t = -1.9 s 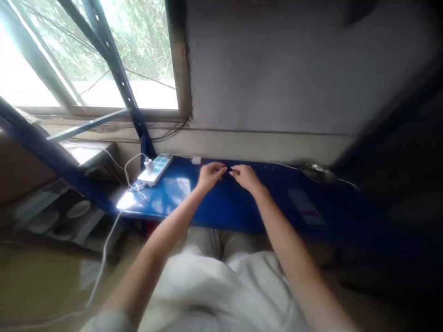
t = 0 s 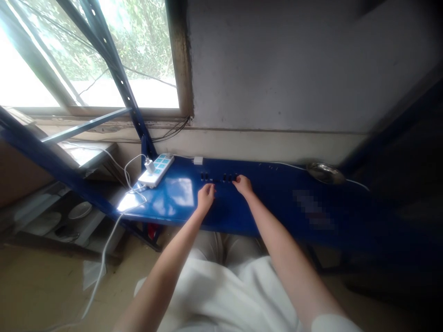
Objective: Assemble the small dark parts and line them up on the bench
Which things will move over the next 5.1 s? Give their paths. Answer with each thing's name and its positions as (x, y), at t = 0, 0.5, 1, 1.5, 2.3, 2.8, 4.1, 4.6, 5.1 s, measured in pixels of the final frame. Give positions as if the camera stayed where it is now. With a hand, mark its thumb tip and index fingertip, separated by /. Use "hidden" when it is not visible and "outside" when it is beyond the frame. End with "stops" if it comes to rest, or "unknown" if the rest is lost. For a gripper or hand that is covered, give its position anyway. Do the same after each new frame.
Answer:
left hand: (213, 185)/(216, 187) (209, 185)/(212, 187) (209, 186)/(212, 189) (209, 186)/(211, 189) (209, 186)/(211, 188) (209, 186)/(211, 189) (229, 175)/(228, 169) (227, 175)/(226, 172) (229, 176)/(228, 173)
right hand: (234, 182)/(235, 181) (235, 181)/(238, 177) (251, 188)/(249, 185) (250, 189)/(248, 186) (236, 184)/(238, 177) (234, 181)/(233, 180) (236, 172)/(228, 165) (241, 171)/(235, 167) (235, 168)/(238, 172)

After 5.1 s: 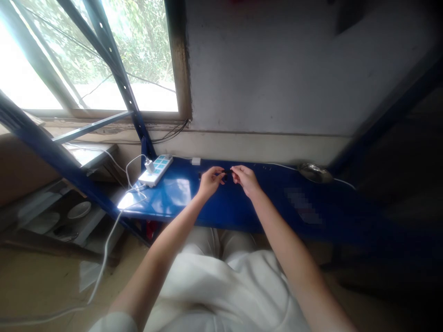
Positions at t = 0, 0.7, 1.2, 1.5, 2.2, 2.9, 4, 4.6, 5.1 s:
small dark part: (227, 172) (227, 172) (227, 171) (226, 171) (230, 169) (222, 172) (241, 172) (240, 174) (239, 175)
left hand: (225, 174)/(224, 172) (224, 174)/(225, 173) (221, 169)/(222, 178) (219, 164)/(222, 178) (213, 165)/(217, 173) (223, 169)/(222, 174) (210, 180)/(215, 186) stops
right hand: (230, 166)/(233, 171) (231, 167)/(233, 171) (230, 166)/(231, 171) (231, 166)/(231, 170) (236, 165)/(236, 169) (221, 176)/(223, 177) (239, 171)/(242, 174) (239, 174)/(241, 176) (239, 175)/(239, 175)

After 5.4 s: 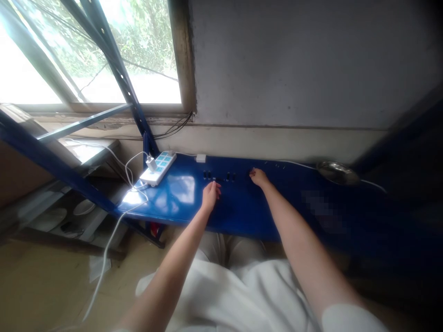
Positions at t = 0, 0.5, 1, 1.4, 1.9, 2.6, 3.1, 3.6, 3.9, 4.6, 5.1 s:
small dark part: (233, 176) (233, 176) (233, 177) (234, 174) (242, 174) (236, 177) (236, 179) (235, 172) (233, 171) (235, 175) (253, 177)
left hand: (215, 181)/(220, 188) (215, 181)/(220, 188) (215, 182)/(220, 188) (215, 182)/(220, 188) (223, 178)/(223, 173) (234, 179)/(233, 175) (231, 178)/(230, 176) (231, 171)/(228, 173) (233, 169)/(231, 172) (236, 173)/(238, 172) (222, 185)/(223, 188)
right hand: (251, 175)/(249, 174) (251, 180)/(251, 180) (231, 180)/(231, 177) (232, 177)/(233, 173) (243, 177)/(242, 169) (245, 179)/(239, 166) (245, 170)/(240, 172) (244, 171)/(240, 170) (236, 174)/(233, 171) (230, 179)/(230, 180) (249, 178)/(250, 180)

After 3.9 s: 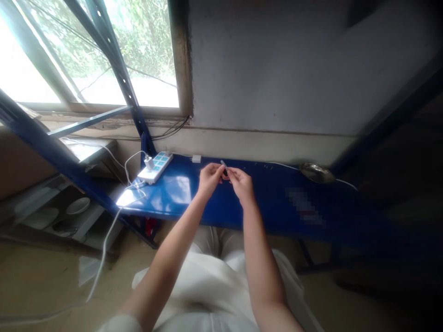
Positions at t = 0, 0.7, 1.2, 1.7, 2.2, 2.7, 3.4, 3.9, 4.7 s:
small dark part: (225, 168) (227, 172) (243, 175) stops
left hand: (225, 166)/(224, 169) (227, 170)/(229, 170) (215, 183)/(217, 186) stops
right hand: (227, 170)/(225, 169) (223, 175)/(223, 176) (240, 176)/(241, 178) (239, 176)/(239, 177) (239, 177)/(239, 178) (239, 177)/(239, 178) (244, 179)/(243, 178) (243, 179)/(242, 179) (253, 173)/(256, 168)

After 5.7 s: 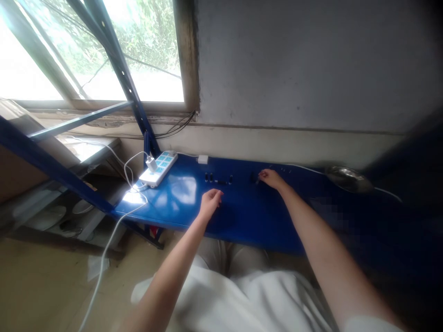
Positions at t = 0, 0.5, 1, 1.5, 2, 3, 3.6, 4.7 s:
small dark part: (231, 178) (231, 178) (231, 178) (232, 179) (238, 182) (252, 174) (233, 180) (255, 179)
left hand: (221, 191)/(223, 195) (221, 191)/(223, 195) (228, 192)/(227, 182) (231, 182)/(234, 180) (230, 177)/(233, 174) (227, 178)/(229, 174) (233, 178)/(232, 177) (217, 186)/(220, 190)
right hand: (260, 177)/(258, 176) (262, 180)/(258, 178) (271, 187)/(267, 182) (250, 188)/(248, 183) (252, 172)/(245, 182) (263, 174)/(255, 187) (234, 185)/(233, 184) (252, 178)/(254, 179)

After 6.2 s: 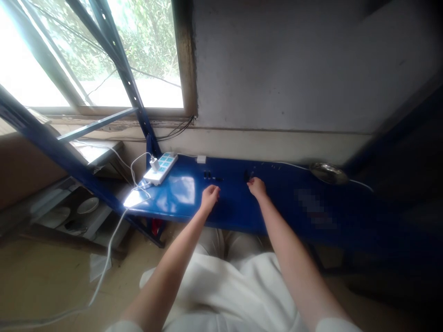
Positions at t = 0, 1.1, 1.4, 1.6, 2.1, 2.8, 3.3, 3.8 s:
small dark part: (218, 179) (218, 179) (221, 179) (222, 179) (226, 179) (229, 171) (230, 175) (219, 173)
left hand: (218, 188)/(220, 192) (220, 188)/(221, 190) (223, 185)/(222, 174) (222, 187)/(225, 177) (224, 182)/(227, 183) (226, 166)/(226, 167) (225, 176)/(223, 174) (217, 173)/(216, 174)
right hand: (248, 183)/(248, 182) (250, 184)/(254, 182) (251, 182)/(252, 182) (245, 178)/(245, 178) (245, 175)/(244, 175) (245, 173)/(243, 174) unknown

